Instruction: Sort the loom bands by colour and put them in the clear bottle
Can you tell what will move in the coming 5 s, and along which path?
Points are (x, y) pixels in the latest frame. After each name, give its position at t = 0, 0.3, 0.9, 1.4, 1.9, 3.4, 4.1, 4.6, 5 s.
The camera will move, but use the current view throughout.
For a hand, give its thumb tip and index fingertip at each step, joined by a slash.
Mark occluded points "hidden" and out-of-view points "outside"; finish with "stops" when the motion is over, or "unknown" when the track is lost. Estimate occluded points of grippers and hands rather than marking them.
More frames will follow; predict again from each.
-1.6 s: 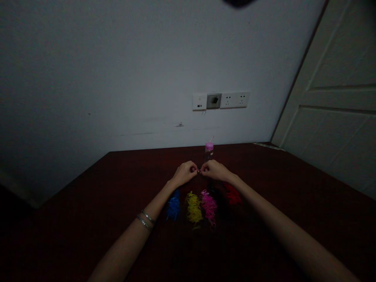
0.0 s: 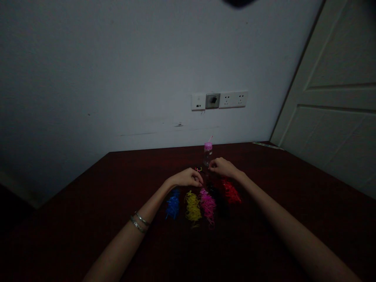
red loom band: hidden (196, 169) (196, 169) (196, 169) (196, 169) (193, 166) (220, 175) hidden hidden
left hand: (200, 186)/(203, 186) (190, 168)/(191, 170) (181, 167)/(182, 168) (180, 167)/(182, 168) (181, 168)/(181, 168) (191, 166)/(192, 167) (219, 174)/(220, 174) (194, 161)/(194, 166) (182, 159)/(184, 164)
right hand: (211, 169)/(211, 169) (208, 172)/(208, 172) (208, 173)/(208, 173) (213, 177)/(210, 179) (218, 164)/(224, 170) (224, 164)/(228, 170) stops

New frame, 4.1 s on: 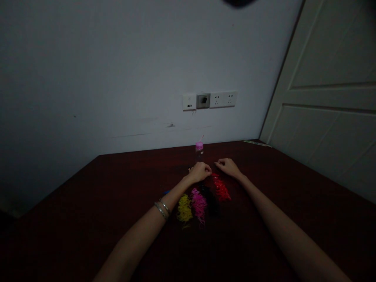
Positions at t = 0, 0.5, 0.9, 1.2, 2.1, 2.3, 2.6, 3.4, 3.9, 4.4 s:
pink loom band: (190, 170) (190, 170) (190, 170) (190, 170) (191, 170) (190, 169) (194, 169) (198, 178) hidden hidden
left hand: (211, 173)/(212, 173) (186, 162)/(186, 167) (175, 160)/(177, 165) (175, 161)/(177, 166) (176, 162)/(178, 167) (176, 162)/(177, 167) (175, 161)/(177, 166) (175, 162)/(177, 167) (179, 166)/(180, 167) (191, 172)/(192, 170)
right hand: (216, 163)/(219, 169) (216, 163)/(219, 169) (216, 162)/(218, 167) (203, 165)/(205, 169) (193, 170)/(193, 171) (193, 170)/(194, 170) (196, 169)/(195, 169) (203, 176)/(202, 178) (222, 163)/(221, 166) (221, 164)/(221, 167)

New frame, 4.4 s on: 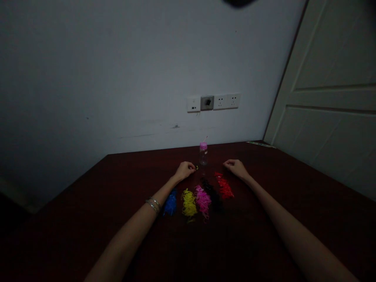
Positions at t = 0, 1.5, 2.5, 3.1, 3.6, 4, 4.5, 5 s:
yellow loom band: (197, 167) (197, 167) (197, 167) (197, 166) (188, 179) (191, 182) hidden hidden
left hand: (195, 171)/(196, 170) (186, 174)/(186, 176) (174, 164)/(175, 167) (173, 164)/(175, 167) (173, 164)/(175, 167) (174, 164)/(176, 167) (177, 166)/(178, 168) (189, 170)/(190, 168)
right hand: (225, 164)/(224, 167) (225, 164)/(224, 166) (201, 169)/(201, 169) (199, 168)/(199, 168) (192, 179)/(190, 180) (195, 180)/(192, 180) (225, 165)/(224, 167) (225, 166)/(224, 169)

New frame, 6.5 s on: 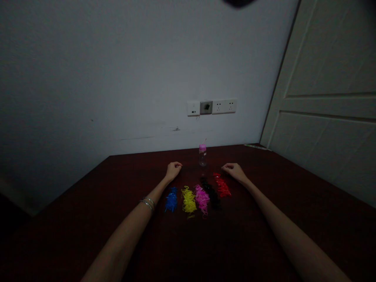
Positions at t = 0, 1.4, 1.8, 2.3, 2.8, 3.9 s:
small clear bottle: (203, 158) (202, 158) (202, 158) (192, 160) (190, 161) (190, 165)
pink bottle cap with loop: (203, 148) (203, 148) (203, 149) (191, 149) (191, 151) (195, 154)
left hand: (179, 167)/(182, 166) (169, 166)/(171, 165) (170, 167)/(173, 166) (190, 157)/(188, 152) (192, 160)/(191, 153) (194, 164)/(195, 160)
right hand: (223, 168)/(222, 171) (202, 158)/(203, 150) (202, 160)/(203, 155) (192, 163)/(191, 156) (193, 160)/(191, 156) (190, 157)/(192, 153)

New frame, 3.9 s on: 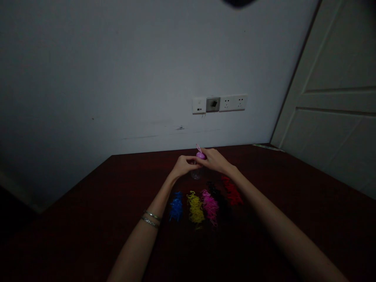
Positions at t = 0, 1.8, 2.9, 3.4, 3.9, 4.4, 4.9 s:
right hand: (196, 158)/(197, 154) (192, 162)/(190, 160) (197, 162)/(195, 157) (194, 160)/(191, 154) (197, 159)/(187, 154) (192, 159)/(189, 156) (197, 160)/(191, 154)

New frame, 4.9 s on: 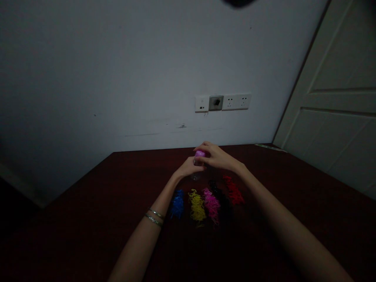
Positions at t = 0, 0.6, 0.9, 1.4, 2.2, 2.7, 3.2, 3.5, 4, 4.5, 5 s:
pink bottle cap with loop: (200, 154) (209, 144) (212, 156) (215, 164) (221, 159) (220, 163) (219, 161) (217, 165) stops
left hand: (206, 169)/(205, 166) (205, 164)/(200, 163) (204, 162)/(200, 162) (205, 165)/(201, 162) (205, 166)/(201, 164) (205, 166)/(201, 164) (205, 166)/(201, 164) (205, 167)/(201, 164) (206, 170)/(201, 164) (205, 171)/(200, 161) (199, 172)/(198, 159)
right hand: (199, 159)/(193, 152) (208, 149)/(205, 142) (212, 158)/(211, 154) (216, 167)/(215, 161) (221, 163)/(220, 158) (220, 167)/(218, 161) (219, 165)/(215, 159) (219, 169)/(213, 161) (220, 170)/(213, 161) (222, 171)/(215, 160) (223, 165)/(219, 154)

